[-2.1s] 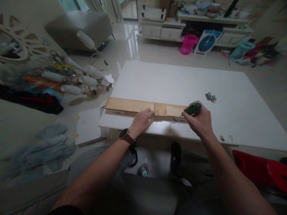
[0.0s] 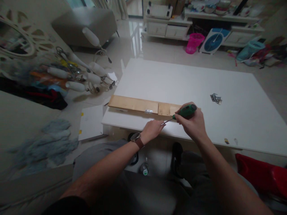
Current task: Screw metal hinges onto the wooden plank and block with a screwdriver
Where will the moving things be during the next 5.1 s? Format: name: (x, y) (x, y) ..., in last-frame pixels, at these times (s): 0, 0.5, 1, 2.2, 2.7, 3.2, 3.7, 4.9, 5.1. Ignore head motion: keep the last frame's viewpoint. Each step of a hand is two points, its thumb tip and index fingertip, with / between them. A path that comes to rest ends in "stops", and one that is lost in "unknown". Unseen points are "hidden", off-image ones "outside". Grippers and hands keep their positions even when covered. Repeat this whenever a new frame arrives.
green-handled screwdriver: (183, 112) (180, 112) (178, 115) stops
left hand: (165, 125)/(163, 126) (166, 126)/(163, 127) (165, 126)/(162, 127) (150, 111)/(145, 112) (149, 109)/(144, 113) (148, 111)/(144, 113) (148, 112)/(144, 113) (145, 112)/(145, 113) (145, 112)/(145, 114)
right hand: (176, 115)/(179, 112) (171, 115)/(177, 113) (170, 119)/(172, 112) (171, 114)/(173, 110) stops

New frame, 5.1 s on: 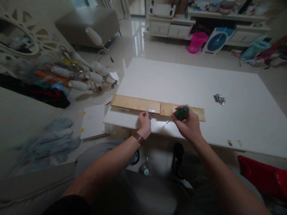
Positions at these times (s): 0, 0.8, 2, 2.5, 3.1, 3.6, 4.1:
green-handled screwdriver: (179, 113) (179, 113) (194, 111) (192, 110) (172, 97) (165, 94) (162, 96)
right hand: (173, 116)/(175, 112) (173, 115)/(175, 111) (181, 110)/(188, 106) (174, 109)/(188, 102) (162, 98)/(171, 94) (156, 93)/(163, 92) (153, 95)/(160, 94)

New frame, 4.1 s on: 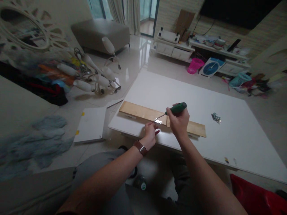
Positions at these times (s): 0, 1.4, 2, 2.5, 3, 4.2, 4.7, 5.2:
green-handled screwdriver: (175, 110) (168, 108) (167, 108) (166, 107) (166, 108) (165, 106) (166, 109) (166, 109)
right hand: (167, 108)/(172, 108) (162, 110)/(167, 109) (163, 113)/(166, 109) (161, 112)/(165, 108) (161, 113)/(164, 110) (160, 113)/(162, 108) (160, 113)/(161, 109) (159, 112)/(162, 110)

